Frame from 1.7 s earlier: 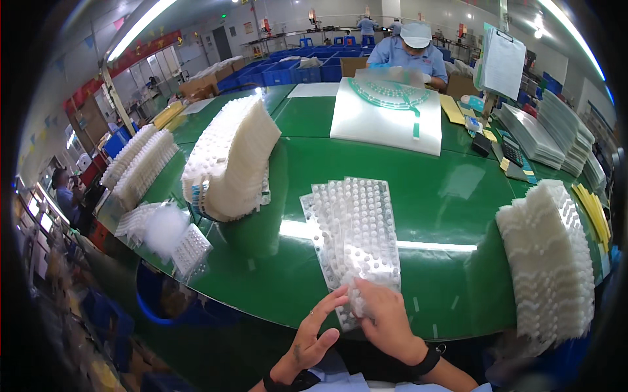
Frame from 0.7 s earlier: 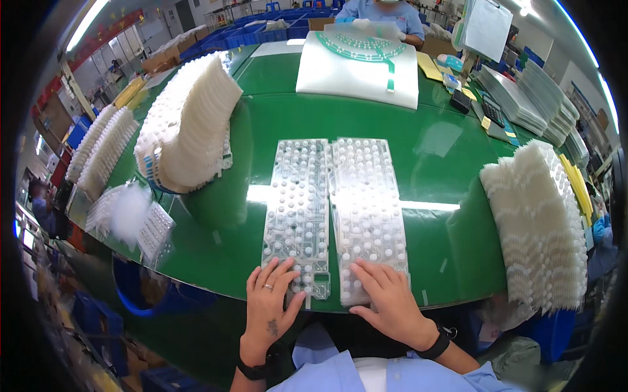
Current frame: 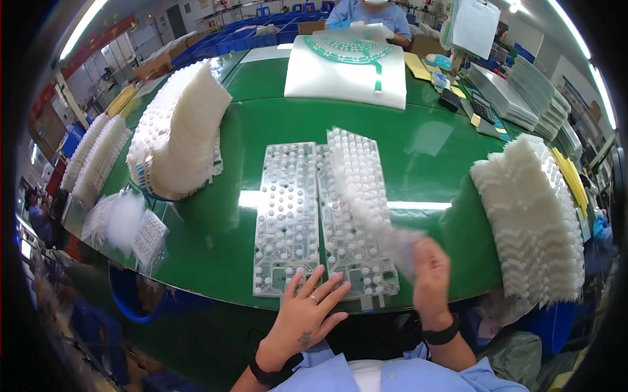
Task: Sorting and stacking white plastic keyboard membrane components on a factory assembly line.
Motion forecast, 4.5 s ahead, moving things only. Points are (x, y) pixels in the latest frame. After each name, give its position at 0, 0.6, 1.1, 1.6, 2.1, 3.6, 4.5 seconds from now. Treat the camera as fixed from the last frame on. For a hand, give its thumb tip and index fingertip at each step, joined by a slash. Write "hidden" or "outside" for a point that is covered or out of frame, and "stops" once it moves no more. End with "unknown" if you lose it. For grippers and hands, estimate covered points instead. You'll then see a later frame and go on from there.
clear keyboard membrane with white domes: (343, 223) (336, 215) (331, 210) (316, 203) stops
clear keyboard membrane with white domes: hidden (384, 193) (384, 193) (384, 193) (375, 210) (367, 213) (367, 213)
clear keyboard membrane with white domes: (363, 191) (380, 212) (421, 203) (393, 193) (436, 215) (422, 228) (422, 228)
small transparent film sheet: hidden hidden hidden hidden hidden (404, 333) (415, 340)
left hand: (342, 316)/(348, 285) (323, 306)/(321, 279) (319, 306)/(318, 279) (310, 300)/(308, 274) (368, 304)/(374, 277) (399, 334)/(410, 298) (392, 334)/(403, 313)
right hand: (416, 249)/(403, 246) (449, 269)/(445, 276) (401, 286)/(401, 276) (457, 248)/(447, 243) (425, 303)/(424, 292) (429, 328)/(440, 289) (431, 342)/(434, 321)

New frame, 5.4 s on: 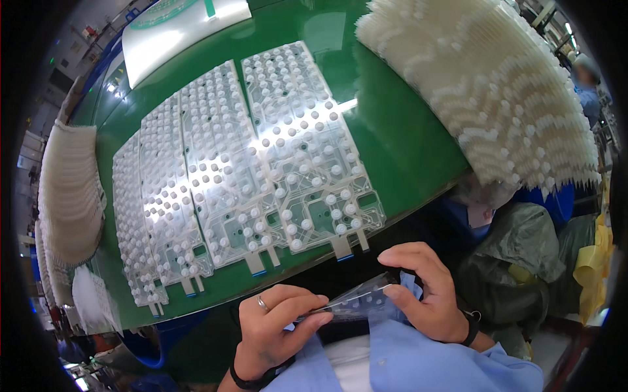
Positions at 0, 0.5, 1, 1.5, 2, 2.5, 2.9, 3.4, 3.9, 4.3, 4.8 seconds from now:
small transparent film sheet: (358, 302) (377, 269) (378, 268) (379, 270) (380, 271) (378, 272) (381, 272) (348, 288) (364, 275) (367, 287) (365, 291)
left hand: (330, 316)/(320, 303) (349, 282)/(341, 275) (358, 290)/(349, 279) unknown
right hand: (381, 292)/(379, 274) (427, 250)/(432, 237) (391, 216)/(387, 211) (388, 217)/(384, 211) (386, 216)/(386, 209) (391, 226)/(384, 210) (390, 200)/(393, 180) (381, 286)/(378, 256) (410, 228)/(410, 217) (395, 198)/(391, 194) (393, 198)/(388, 193)

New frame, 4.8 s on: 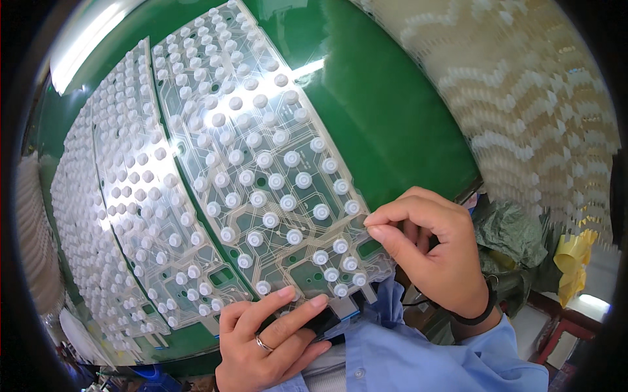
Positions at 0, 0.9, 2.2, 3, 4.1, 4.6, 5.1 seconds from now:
clear keyboard membrane with white domes: (247, 135) (251, 140) (284, 120) stops
small transparent film sheet: (344, 332) (341, 345) (296, 345) (313, 348) (311, 340) stops
right hand: (379, 228)/(373, 222) (379, 238)/(389, 183) (307, 341)/(297, 323) (297, 300)/(295, 295) (300, 294)/(294, 289) (304, 295)/(293, 292) (307, 307)/(302, 301)

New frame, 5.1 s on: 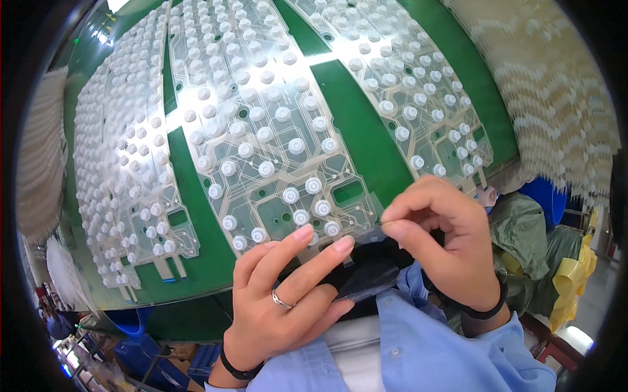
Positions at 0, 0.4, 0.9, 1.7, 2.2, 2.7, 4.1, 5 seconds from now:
small transparent film sheet: (367, 284) (366, 283) (366, 284) (365, 279) (362, 301) (343, 323) (378, 288) (388, 282)
left hand: (341, 301)/(317, 298) (343, 304)/(317, 300) (345, 306)/(317, 301) (341, 302)/(319, 299) (340, 315)/(314, 310) (318, 315)/(297, 321) (353, 277)/(336, 277) (365, 304)/(352, 293)
right hand: (396, 222)/(394, 213) (382, 212)/(380, 208) (381, 210)/(380, 204) (385, 220)/(376, 203) (384, 213)/(388, 174) (364, 319)/(362, 294) (398, 221)/(399, 194) (411, 261)/(417, 253)

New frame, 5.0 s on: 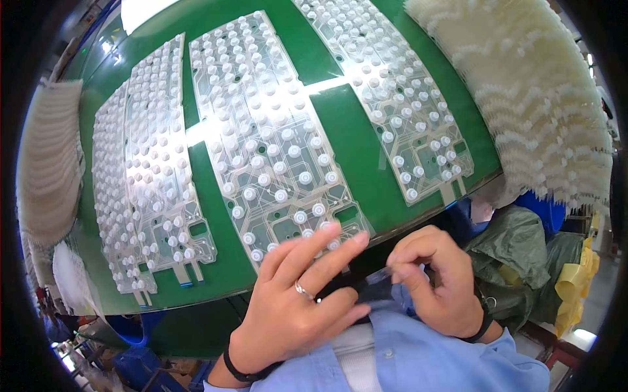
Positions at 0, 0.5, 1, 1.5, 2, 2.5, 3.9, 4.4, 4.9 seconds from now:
small transparent film sheet: (373, 286) (366, 293) (363, 292) (363, 291) (363, 289) (363, 288) (348, 289) (345, 302) (346, 301)
left hand: (356, 307)/(343, 297) (347, 317)/(334, 305) (343, 309)/(326, 302) (343, 309)/(325, 304) (343, 309)/(324, 302) (341, 311)/(323, 303) (316, 290)/(295, 293) (327, 310)/(302, 310) (330, 306)/(300, 311)
right hand: (392, 268)/(395, 259) (380, 273)/(379, 262) (370, 226)/(367, 222) (371, 228)/(364, 223) (370, 228)/(363, 222) (375, 237)/(361, 222) (386, 270)/(385, 260) (375, 211)/(374, 206) (373, 209)/(373, 204)

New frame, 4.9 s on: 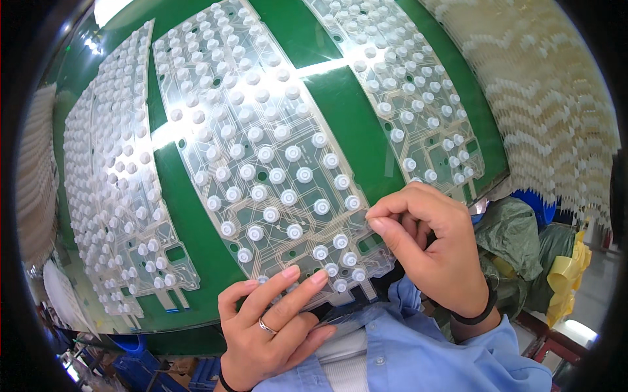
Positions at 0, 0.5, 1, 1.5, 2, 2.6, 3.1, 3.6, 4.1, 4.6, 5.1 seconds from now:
clear keyboard membrane with white domes: (123, 162) (123, 162) (123, 162) (123, 162) (178, 132) (205, 151) stops
clear keyboard membrane with white domes: (249, 132) (249, 132) (249, 132) (362, 58) (399, 76) stops
small transparent film sheet: (347, 318) (347, 319) (343, 327) (319, 351) (337, 307) (327, 337) (344, 314) (341, 312) (341, 311) (341, 308) (319, 338)
left hand: (329, 324)/(299, 332) (329, 325)/(297, 335) (321, 333)/(292, 336) (288, 376)/(257, 361) (298, 310)/(276, 307) (324, 328)/(284, 328) (321, 329)/(292, 330) (322, 330)/(292, 333) (325, 330)/(292, 332) (320, 326)/(292, 331) (318, 348)/(281, 333)
right hand: (379, 222)/(379, 218) (378, 223)/(375, 218) (396, 264)/(405, 256) (477, 215)/(477, 157) (511, 186)/(554, 154) (375, 336)/(384, 332) (350, 249)/(350, 244) (339, 249)/(339, 244) (339, 246)/(336, 243) (344, 257)/(333, 235) (337, 330)/(328, 302)

